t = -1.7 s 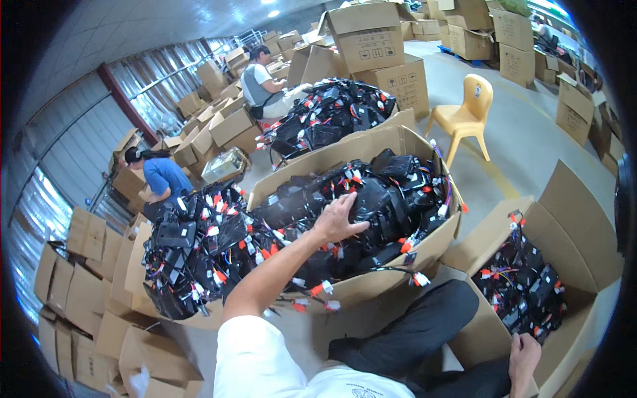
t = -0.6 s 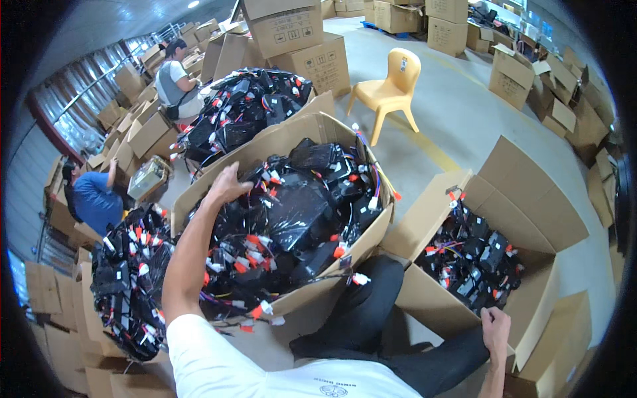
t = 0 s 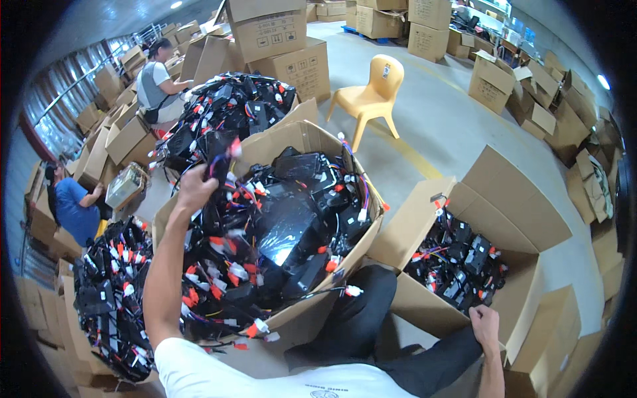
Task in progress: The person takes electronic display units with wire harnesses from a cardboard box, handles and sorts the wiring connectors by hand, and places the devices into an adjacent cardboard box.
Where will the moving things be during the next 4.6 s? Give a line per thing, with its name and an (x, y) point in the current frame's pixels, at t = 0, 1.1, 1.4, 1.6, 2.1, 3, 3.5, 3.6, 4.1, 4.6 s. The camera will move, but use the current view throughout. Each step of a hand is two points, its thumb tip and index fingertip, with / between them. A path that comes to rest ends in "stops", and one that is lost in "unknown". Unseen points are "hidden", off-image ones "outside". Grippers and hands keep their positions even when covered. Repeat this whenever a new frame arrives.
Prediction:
black display unit with wire harness: (221, 156) (457, 272) (511, 270) (483, 270) (399, 280) (501, 269) (478, 259) (475, 256) (480, 259) (480, 259)
black display unit with wire harness: (301, 167) (292, 167) (308, 173) (360, 164) (494, 312) (520, 274) (496, 257) (491, 253) hidden hidden
black display unit with wire harness: (285, 231) (285, 231) (285, 231) (285, 231) (285, 231) (285, 231) (285, 231) (285, 231) (285, 231) (334, 265)
left hand: (212, 181)/(210, 176) (308, 186)/(293, 183) (319, 195)/(319, 191) (336, 168)/(338, 160) (459, 330)/(447, 293) (483, 276)/(484, 270) (489, 265)/(499, 249) (478, 261)/(488, 244) (463, 270)/(470, 249) (331, 260)/(327, 245)
right hand: (473, 309)/(475, 313) (475, 297)/(470, 278) (518, 301)/(521, 284) (484, 294)/(505, 275) (466, 355)/(492, 331) (536, 281)/(528, 277) (503, 264)/(500, 267) (498, 258)/(493, 261) (493, 263)/(491, 268) (477, 267)/(476, 262)

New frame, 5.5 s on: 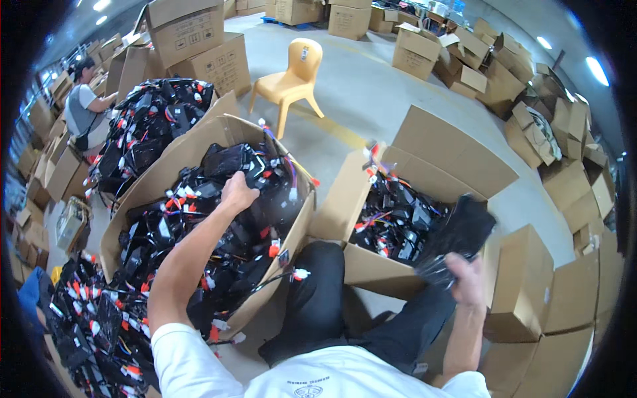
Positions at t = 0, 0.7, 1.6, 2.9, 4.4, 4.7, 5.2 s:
black display unit with wire harness: (458, 239) (451, 257) (501, 302) (466, 229) hidden hidden hidden
black display unit with wire harness: (236, 165) (388, 224) (421, 282) (458, 240) hidden hidden hidden
black display unit with wire harness: hidden hidden hidden hidden (446, 222) (472, 230) (448, 252)
black display unit with wire harness: hidden hidden hidden hidden (271, 160) (274, 163) (415, 238)
left hand: (254, 192)/(243, 180) (431, 278)/(433, 245) (467, 313)/(491, 281) (350, 209)/(351, 195) (283, 140)/(271, 142) (277, 144)/(275, 141) (435, 297)/(452, 286)
right hand: (455, 258)/(457, 238) (430, 243)/(421, 226) (495, 300)/(485, 283) (471, 231)/(465, 236) (457, 240)/(449, 229) (489, 246)/(485, 237) (466, 259)/(457, 242)

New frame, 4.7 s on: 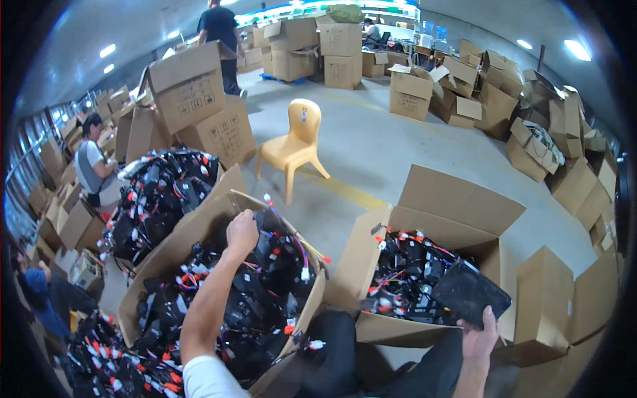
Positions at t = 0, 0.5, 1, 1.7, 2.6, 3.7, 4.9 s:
black display unit with wire harness: (472, 294) (437, 336) (455, 358) (465, 342) (479, 294) (472, 292) hidden
black display unit with wire harness: (255, 242) (392, 331) (474, 342) (480, 324) (476, 295) hidden hidden
black display unit with wire harness: hidden hidden hidden hidden hidden (252, 281) (311, 298)
left hand: (255, 222)/(253, 218) (418, 387)/(438, 376) (461, 348)/(454, 328) (455, 356)/(457, 342) (483, 303)/(480, 303) (278, 296)/(261, 279) (313, 294)/(302, 263)
right hand: (492, 308)/(487, 297) (457, 342)/(449, 320) (489, 349)/(482, 339) (512, 308)/(494, 315) (515, 289)/(524, 275) (496, 321)/(501, 312) (352, 343)/(356, 300)

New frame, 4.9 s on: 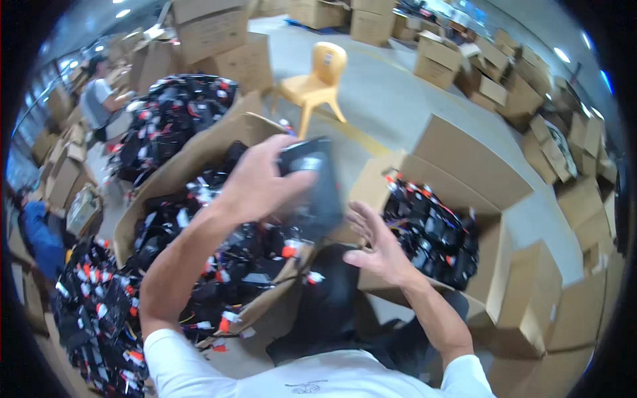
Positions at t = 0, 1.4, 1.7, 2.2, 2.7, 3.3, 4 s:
black display unit with wire harness: (311, 189) (434, 283) (410, 232) (457, 226) (558, 250) (497, 220) (458, 261)
black display unit with wire harness: hidden (259, 122) (362, 155) (467, 196) (564, 228) (496, 208) (456, 260)
left hand: (314, 180)/(307, 154) (261, 111)/(258, 108) (357, 150)/(343, 143) (444, 222)/(437, 199) (550, 254)/(532, 207) (499, 226)/(490, 219) (463, 269)/(461, 269)
right hand: (346, 251)/(355, 209) (461, 303)/(457, 281) (436, 245)/(448, 195) (493, 228)/(481, 208) (575, 249)/(582, 231) (511, 273)/(507, 264) (501, 275)/(503, 271)

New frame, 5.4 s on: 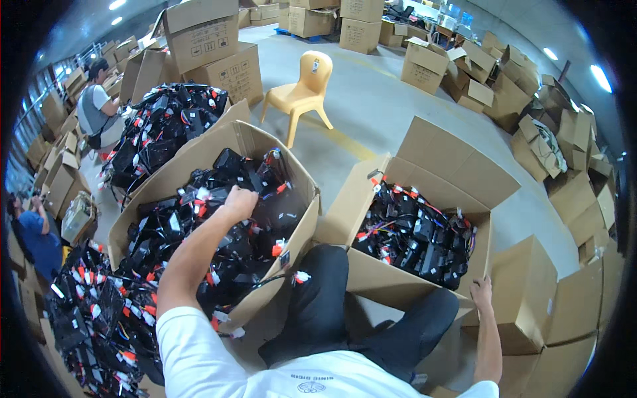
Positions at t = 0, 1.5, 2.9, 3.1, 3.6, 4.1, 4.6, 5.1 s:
black display unit with wire harness: (242, 189) (428, 212) (405, 264) (402, 243) (436, 228) (416, 261) (424, 245) (427, 243)
black display unit with wire harness: hidden (429, 264) (408, 304) hidden hidden hidden hidden hidden
left hand: (251, 210)/(249, 205) (416, 253)/(416, 247) (420, 260)/(414, 246) (430, 245)/(422, 227) (457, 216)/(452, 217) (431, 248)/(424, 250) (441, 236)/(433, 230) (253, 208)/(237, 190)
right hand: (475, 285)/(478, 280) (482, 206)/(467, 227) (468, 228)/(458, 259) (495, 230)/(478, 243) (490, 248)/(491, 234) (481, 277)/(485, 272) (471, 269)/(471, 274) (472, 274)/(473, 278)

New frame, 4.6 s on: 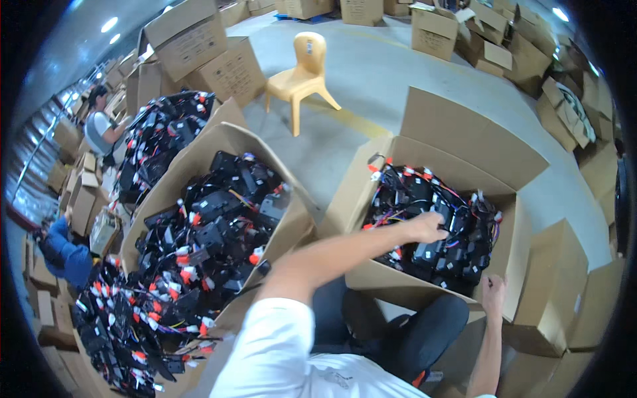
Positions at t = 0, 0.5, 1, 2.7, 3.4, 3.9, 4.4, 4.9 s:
black display unit with wire harness: hidden (207, 199) (251, 199) (320, 381) (331, 292) (325, 323) (324, 325) (318, 321)
black display unit with wire harness: hidden hidden hidden (281, 353) (298, 272) (313, 308) hidden hidden
left hand: (447, 236)/(440, 226) (229, 209)/(215, 192) (222, 215)/(209, 167) (324, 304)/(360, 297) (292, 244)/(310, 249) (305, 340)/(290, 288) (299, 332)/(296, 296) (292, 322)/(295, 292)
right hand: (489, 279)/(489, 284) (488, 286)/(490, 291) (283, 245)/(304, 187) outside/(304, 380) (345, 311)/(343, 280) (360, 319)/(359, 304) (370, 303)/(357, 297) (357, 301)/(350, 298)

